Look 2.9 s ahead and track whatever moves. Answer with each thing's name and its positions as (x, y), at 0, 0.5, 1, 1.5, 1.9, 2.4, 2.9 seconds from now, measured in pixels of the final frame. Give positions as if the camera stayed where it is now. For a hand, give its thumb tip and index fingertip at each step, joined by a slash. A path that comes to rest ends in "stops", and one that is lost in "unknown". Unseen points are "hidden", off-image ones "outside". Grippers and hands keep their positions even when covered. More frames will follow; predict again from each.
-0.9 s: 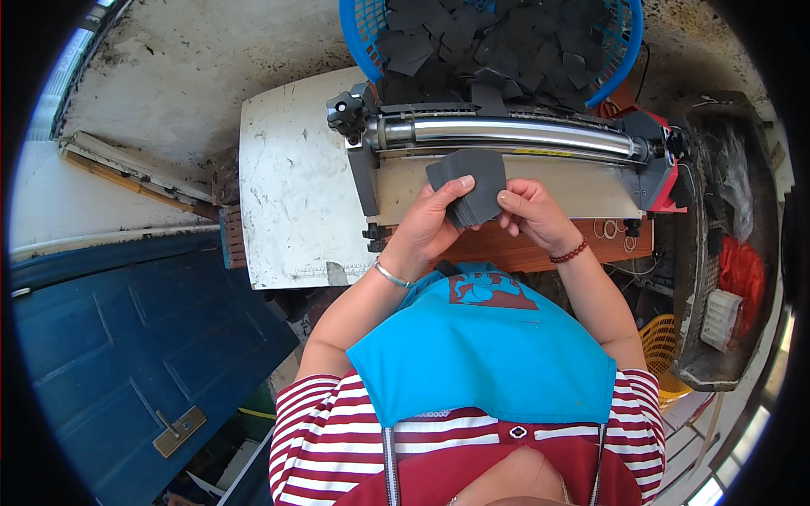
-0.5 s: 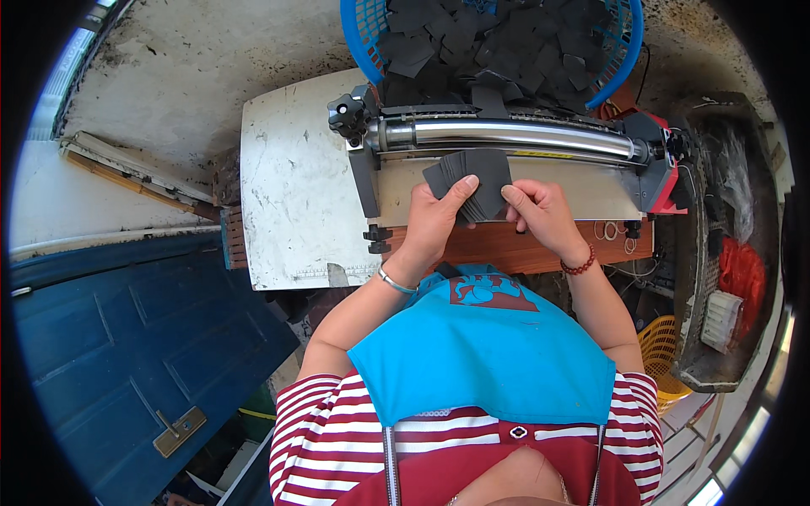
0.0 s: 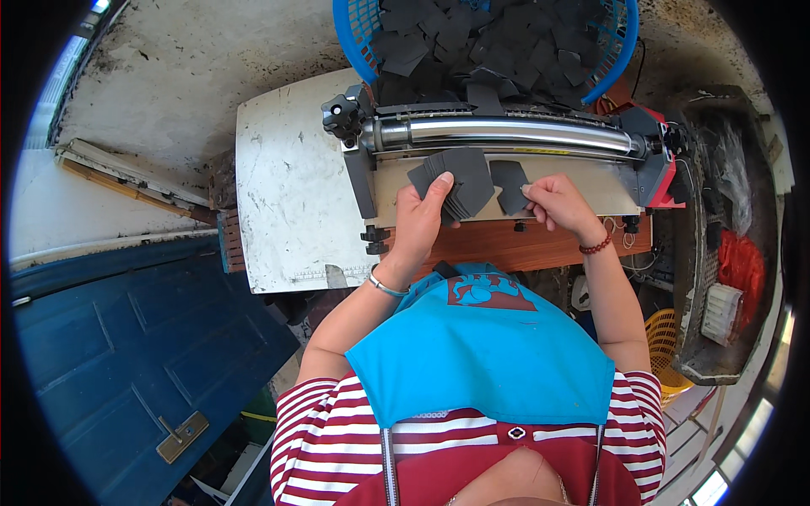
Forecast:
right hand: (522, 183)/(528, 207) (508, 188)/(516, 209) (501, 183)/(506, 202) (503, 176)/(506, 196) (501, 184)/(504, 200) (524, 171)/(530, 193) (526, 181)/(535, 199)

